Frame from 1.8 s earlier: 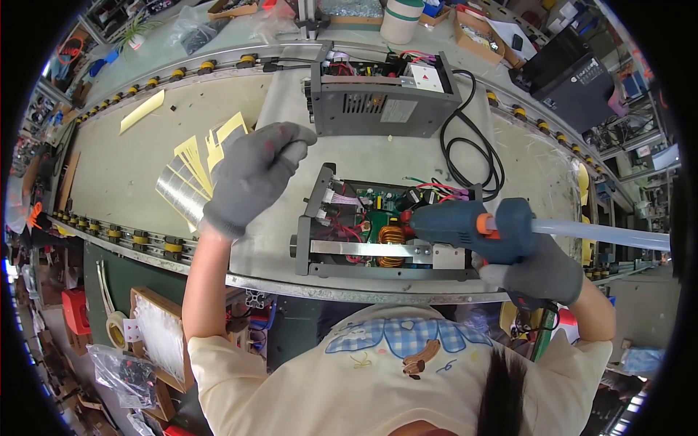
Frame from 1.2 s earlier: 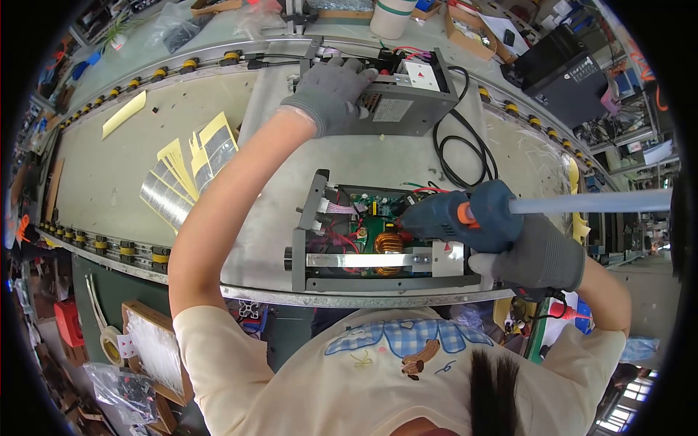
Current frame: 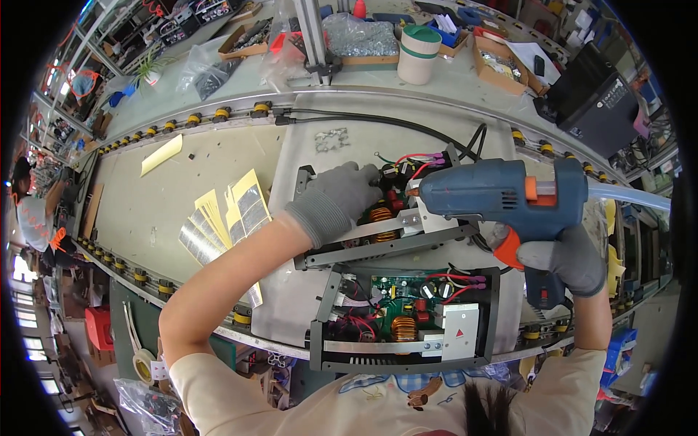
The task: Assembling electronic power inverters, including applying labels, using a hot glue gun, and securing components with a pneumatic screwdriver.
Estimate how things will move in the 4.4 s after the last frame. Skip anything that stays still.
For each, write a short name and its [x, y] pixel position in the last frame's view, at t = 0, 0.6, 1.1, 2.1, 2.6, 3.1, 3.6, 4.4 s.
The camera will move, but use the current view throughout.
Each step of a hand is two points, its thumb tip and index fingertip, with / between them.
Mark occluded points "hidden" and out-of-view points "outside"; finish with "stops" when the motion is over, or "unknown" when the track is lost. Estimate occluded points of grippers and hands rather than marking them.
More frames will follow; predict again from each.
blue hot glue gun: [502, 196] [495, 191] [492, 191] [490, 183] [476, 191] [471, 183] [556, 211] [601, 389]
open grey power inverter: [384, 214] [382, 214] [383, 217] [410, 223] [423, 224] stops
left hand: [361, 205]/[378, 193] [366, 201]/[370, 195] [365, 203]/[375, 195] [397, 200]/[404, 195] [362, 165]/[370, 146] [351, 195]/[355, 175] [516, 225]/[483, 199] [442, 262]/[451, 247]
right hand: [522, 254]/[509, 218] [519, 248]/[501, 216] [514, 248]/[497, 219] [506, 236]/[504, 203] [487, 230]/[490, 213] [489, 223]/[492, 209] [533, 265]/[540, 228] [591, 390]/[593, 390]

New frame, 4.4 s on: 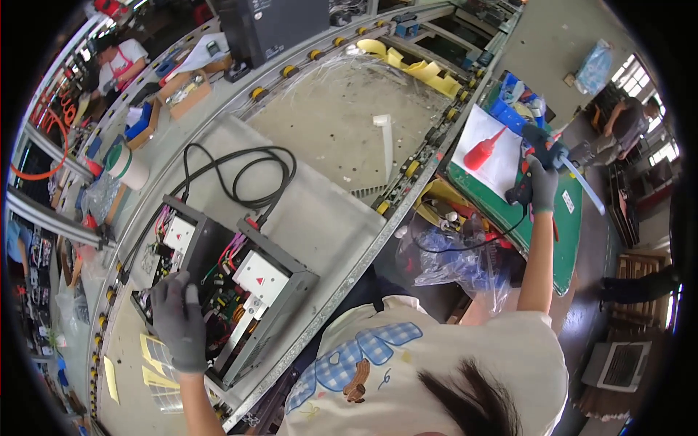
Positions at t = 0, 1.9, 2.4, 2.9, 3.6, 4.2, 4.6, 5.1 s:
blue hot glue gun: [541, 148] hidden hidden hidden hidden [506, 154] stops
red pneumatic screwdriver: hidden hidden hidden hidden [305, 85] [337, 83] [329, 87] [326, 92]
grey conveyor pallet board: [249, 234] [232, 271] [245, 248] [260, 244] stops
left hand: [188, 287]/[183, 274] [214, 382]/[213, 381] [220, 371]/[219, 370] [223, 358]/[217, 347] [206, 375]/[201, 366] [198, 375]/[203, 369] [188, 368]/[189, 359] [233, 237]/[255, 245]

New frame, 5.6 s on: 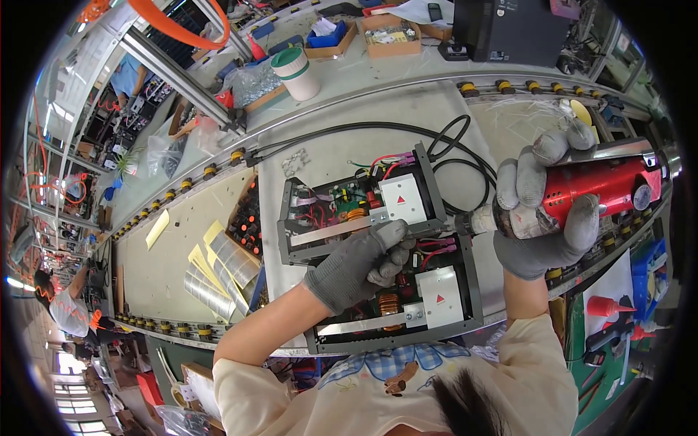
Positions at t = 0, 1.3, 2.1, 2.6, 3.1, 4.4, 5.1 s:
red pneumatic screwdriver: [569, 196] [531, 100] [486, 66] [483, 68] [484, 70] [498, 71] [498, 70]
left hand: [401, 223]/[404, 245] [376, 143]/[383, 143] [401, 168]/[401, 167] [394, 163]/[396, 161] [393, 161]/[389, 158] [381, 156]/[374, 173] [389, 135]/[382, 141]
right hand: [593, 221]/[575, 130] [555, 99]/[538, 55] [490, 52]/[470, 29] [491, 55]/[472, 30] [496, 53]/[478, 26] [511, 62]/[487, 31] [510, 59]/[488, 30]

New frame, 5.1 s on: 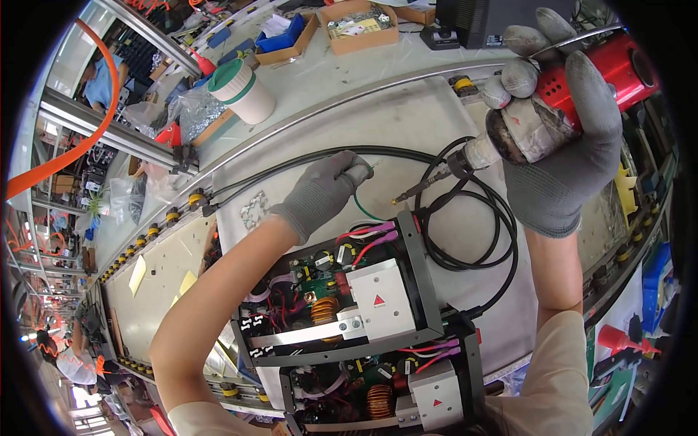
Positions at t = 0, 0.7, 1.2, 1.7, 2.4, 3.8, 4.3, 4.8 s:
red pneumatic screwdriver: [562, 98] [470, 70] [444, 74] [411, 70] [402, 78] [394, 126] [342, 124] [335, 131]
left hand: [365, 173]/[356, 178] [368, 214]/[371, 214] [360, 215]/[361, 213] [367, 224]/[367, 218] [368, 225]/[363, 217] [355, 225]/[358, 217] [363, 219]/[376, 209] [348, 228]/[352, 217]
right hand: [592, 86]/[537, 15] [463, 8]/[449, 5] [419, 6]/[414, 10] [362, 67]/[363, 72] [355, 107]/[366, 97] [331, 194]/[327, 132] [302, 202]/[281, 138] [288, 205]/[292, 151]

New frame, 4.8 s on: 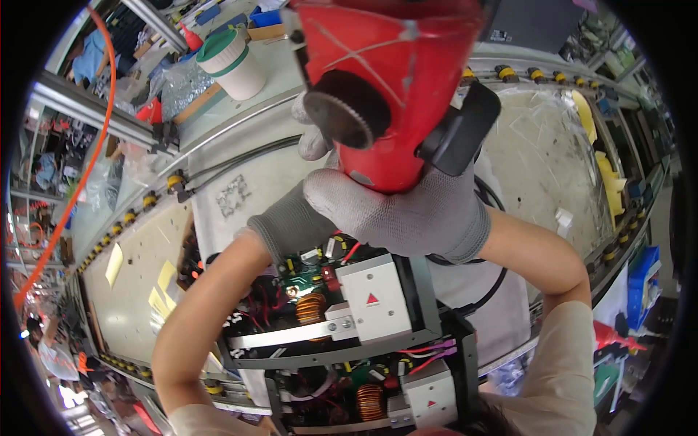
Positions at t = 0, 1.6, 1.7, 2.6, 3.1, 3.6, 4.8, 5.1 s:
red pneumatic screwdriver: [382, 98] [612, 148] [638, 217] [611, 327] [602, 339] [596, 337] [572, 409] [573, 429]
left hand: [348, 214]/[352, 202] [351, 208]/[348, 199] [325, 200]/[319, 193] [346, 306]/[360, 275] [357, 327]/[368, 330] [343, 333]/[340, 329] [368, 364]/[368, 343] [379, 371]/[380, 350]
right hand: [311, 184]/[324, 116] [588, 103]/[593, 30] [654, 213]/[650, 112] [639, 330]/[648, 254] [623, 343]/[646, 267] [587, 340]/[588, 310] [559, 424]/[596, 378] outside/[599, 400]

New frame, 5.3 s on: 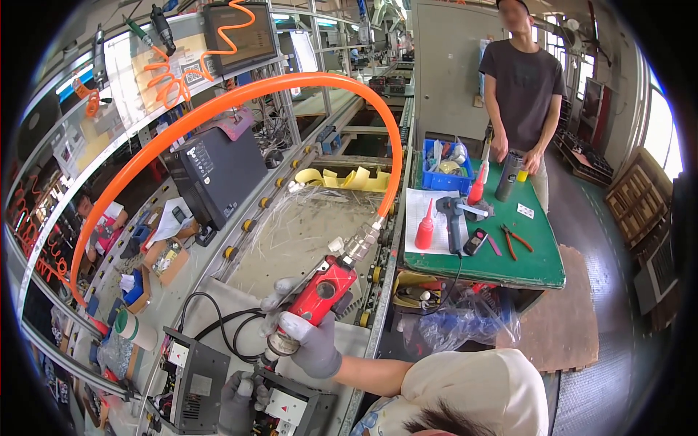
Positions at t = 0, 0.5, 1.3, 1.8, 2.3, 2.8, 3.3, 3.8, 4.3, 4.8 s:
red pneumatic screwdriver: [312, 304] [317, 303] [318, 307] [322, 309] [322, 310] [325, 312] [320, 310] [323, 318] [274, 290] [279, 286]
left hand: [249, 383]/[250, 381] [247, 387]/[247, 387] [252, 387]/[252, 388] [241, 386]/[246, 385] [242, 387]/[246, 387] [245, 387]/[249, 387] [247, 384]/[249, 384] [239, 391]/[248, 380] [218, 408]/[213, 400] [250, 405]/[250, 404]
right hand: [286, 319]/[284, 286] [291, 319]/[285, 284] [293, 322]/[289, 290] [300, 321]/[295, 285] [298, 323]/[296, 290] [298, 329]/[294, 290] [290, 329]/[288, 290] [295, 329]/[293, 289] [283, 263]/[260, 251] [281, 258]/[266, 253]

